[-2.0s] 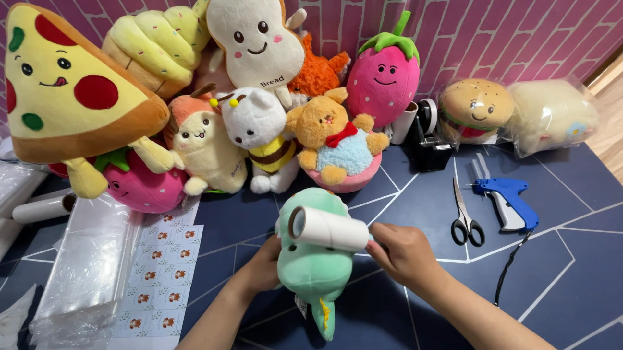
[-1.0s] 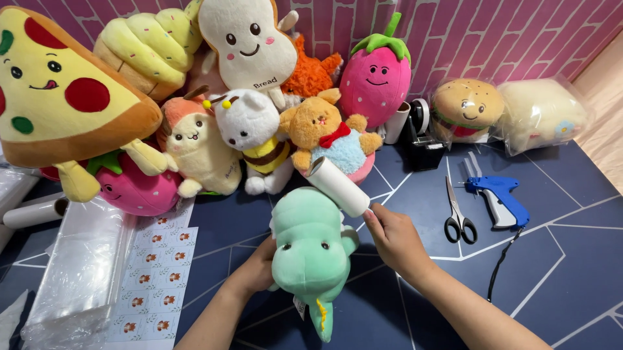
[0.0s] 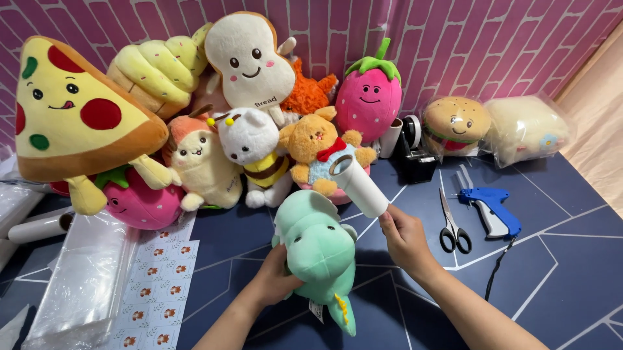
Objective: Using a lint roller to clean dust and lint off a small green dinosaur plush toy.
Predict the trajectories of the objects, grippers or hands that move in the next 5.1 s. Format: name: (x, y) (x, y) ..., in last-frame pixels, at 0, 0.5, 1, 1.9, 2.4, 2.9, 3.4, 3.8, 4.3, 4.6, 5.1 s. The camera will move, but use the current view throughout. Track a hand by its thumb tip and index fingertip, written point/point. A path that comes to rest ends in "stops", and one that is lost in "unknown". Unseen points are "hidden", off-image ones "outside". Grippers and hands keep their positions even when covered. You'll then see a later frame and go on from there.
green dinosaur plush toy: (316, 255) (307, 237) (284, 226) (299, 249) (328, 267) (305, 242) (327, 253) (322, 247) stops
white lint roller with blue handle: (360, 187) (367, 195) (358, 225) (337, 250) (357, 196) (385, 210) (404, 184) (416, 169) (330, 265) (361, 208) (400, 192)
left hand: (314, 268)/(314, 238) (296, 247)/(297, 230) (249, 210)/(283, 207) (280, 218)/(301, 244) (316, 258)/(319, 237) (283, 248)/(234, 215) (297, 271)/(272, 210) (296, 277)/(279, 215) (319, 297)/(293, 248) (326, 298)/(297, 254) (320, 301)/(290, 250)
right hand: (384, 213)/(384, 231) (392, 216)/(381, 219) (383, 231)/(383, 239) (363, 248)/(374, 246) (382, 217)/(385, 224) (365, 249)/(366, 256) (376, 226)/(378, 231) (413, 213)/(401, 212) (364, 282)/(363, 268) (390, 243)/(391, 230) (416, 231)/(413, 225)

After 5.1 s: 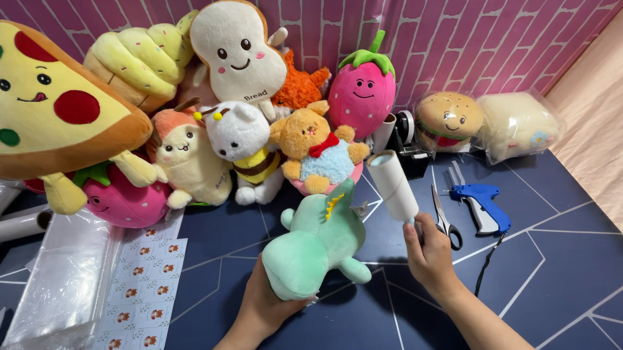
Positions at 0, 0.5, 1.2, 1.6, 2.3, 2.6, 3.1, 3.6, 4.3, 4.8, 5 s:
green dinosaur plush toy: (314, 243) (313, 254) (338, 272) (311, 273) (288, 271) (284, 268) (281, 251) (307, 279) (322, 288) (322, 283) (332, 288)
white lint roller with blue handle: (393, 188) (364, 225) (401, 202) (373, 226) (326, 261) (328, 237) (361, 223) (336, 211) (337, 216) (335, 255) (344, 208)
left hand: (313, 298)/(282, 247) (302, 293)/(285, 253) (281, 281)/(310, 272) (279, 255)/(295, 241) (258, 260)/(286, 249) (259, 261)/(276, 242) (265, 271)/(261, 236) (277, 277)/(280, 238) (304, 306)/(316, 277) (293, 305)/(307, 247) (308, 306)/(325, 258)
right hand: (409, 227)/(406, 220) (391, 249)/(392, 237) (387, 252)/(384, 244) (372, 261)/(373, 257) (357, 271)/(366, 275) (360, 259)/(371, 266) (382, 246)/(374, 249) (364, 235)/(373, 249) (367, 233)/(383, 241) (371, 257)/(388, 258) (379, 226)/(396, 234)

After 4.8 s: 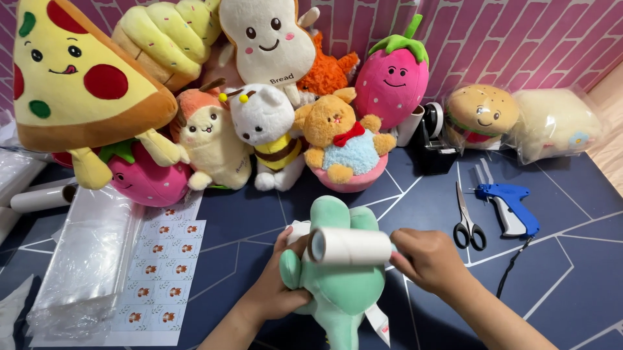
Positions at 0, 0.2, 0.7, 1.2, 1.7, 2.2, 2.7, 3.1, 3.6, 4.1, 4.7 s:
green dinosaur plush toy: (339, 274) (351, 281) (352, 281) (327, 258) (338, 273) (353, 258) (352, 252) (348, 259) (335, 275) (337, 275) (340, 274)
white lint roller with blue handle: (352, 247) (363, 200) (350, 213) (376, 275) (377, 193) (385, 189) (410, 200) (423, 192) (369, 261) (353, 194) (359, 217)
left hand: (309, 294)/(325, 237) (326, 297)/(345, 250) (330, 307)/(334, 270) (307, 271)/(310, 232) (314, 268)/(322, 264) (335, 282)/(345, 277) (297, 271)/(316, 244) (321, 257)/(314, 244) (327, 272)/(320, 221) (334, 271)/(327, 221) (330, 274)/(336, 235)
right hand: (390, 252)/(407, 253) (398, 221)/(415, 230) (386, 232)/(408, 242) (408, 253)/(414, 257) (401, 216)/(403, 231) (377, 245)/(368, 239) (378, 253)/(379, 247) (428, 224)/(409, 236) (405, 283)/(410, 281) (382, 225)/(387, 226) (407, 235)/(412, 226)

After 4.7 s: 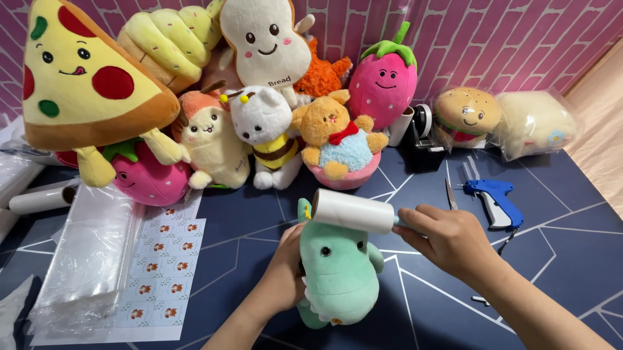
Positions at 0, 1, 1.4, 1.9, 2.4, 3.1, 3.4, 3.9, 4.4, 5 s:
green dinosaur plush toy: (337, 266) (323, 260) (330, 268) (333, 268) (322, 236) (326, 234) (328, 238) (329, 235) (317, 224) (383, 265)
white lint roller with blue handle: (354, 212) (363, 236) (391, 221) (368, 241) (388, 215) (348, 263) (348, 277) (333, 287) (376, 288) (403, 244)
left hand: (327, 266)/(333, 229) (322, 271)/(304, 246) (327, 277)/(304, 264) (328, 272)/(308, 256) (328, 266)/(294, 212) (307, 246)/(305, 218) (312, 249)/(306, 220) (314, 249)/(306, 219) (291, 239)/(295, 214) (325, 292)/(350, 257)
right hand: (399, 228)/(404, 219) (392, 284)/(391, 265) (412, 273)/(411, 255) (397, 291)/(393, 272) (411, 259)/(406, 245) (387, 264)/(386, 253) (385, 276)/(386, 268) (376, 283)/(381, 272) (417, 294)/(413, 284) (430, 286)/(419, 285)

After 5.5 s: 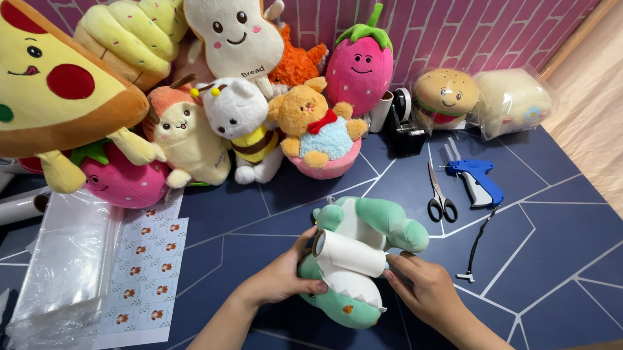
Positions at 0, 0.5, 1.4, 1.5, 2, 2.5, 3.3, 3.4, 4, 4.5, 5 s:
green dinosaur plush toy: (355, 255) (347, 252) (340, 237) (341, 238) (331, 229) (329, 220) (344, 243) (336, 248) (309, 233) stops
white lint roller with blue handle: (351, 255) (398, 204) (362, 218) (353, 222) (362, 182) (344, 221) (412, 175) (402, 181) (339, 221) (398, 161) (388, 176)
left hand: (328, 286)/(324, 225) (327, 275)/(319, 219) (325, 271)/(310, 210) (325, 279)/(310, 211) (318, 270)/(302, 209) (306, 259)/(296, 208) (306, 255)/(314, 222) (316, 256)/(318, 230) (303, 243)/(301, 226) (310, 246)/(292, 205) (302, 245)/(284, 202)
right hand: (388, 273)/(385, 259) (430, 239)/(425, 231) (399, 243)/(402, 238) (390, 245)/(390, 241) (391, 210)/(395, 209) (379, 235)/(387, 240) (408, 213)/(390, 219) (399, 218)/(382, 221) (377, 232)/(379, 221) (421, 196)/(415, 195) (420, 204)/(412, 198)

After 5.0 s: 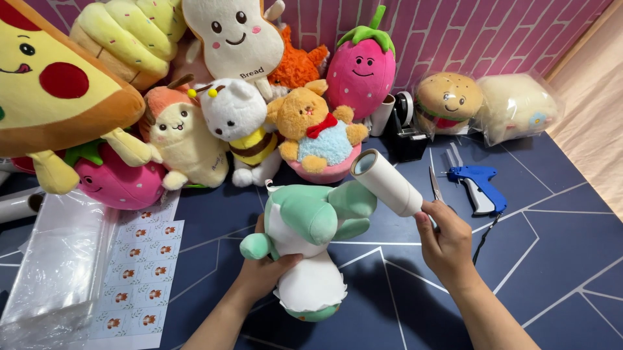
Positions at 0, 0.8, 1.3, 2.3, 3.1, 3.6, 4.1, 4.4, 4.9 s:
green dinosaur plush toy: (308, 243) (314, 242) (307, 271) (299, 259) (307, 271) (310, 259) (339, 265) (340, 263) (302, 222)
white lint roller with blue handle: (388, 184) (403, 182) (345, 213) (362, 256) (363, 242) (385, 189) (403, 197) (412, 194) (336, 228)
left hand: (299, 254)/(281, 208) (295, 266)/(269, 213) (285, 259)/(270, 223) (286, 238)/(287, 218) (300, 257)/(302, 232) (298, 248)/(315, 244) (300, 285)/(327, 276) (310, 282)/(283, 202) (284, 245)/(253, 203)
right hand: (421, 213)/(413, 207) (424, 218)/(410, 221) (380, 239)/(373, 244) (400, 261)/(388, 249) (403, 255)/(392, 243) (413, 218)/(405, 232) (386, 257)/(378, 228) (392, 255)/(380, 229) (374, 248)/(371, 234)

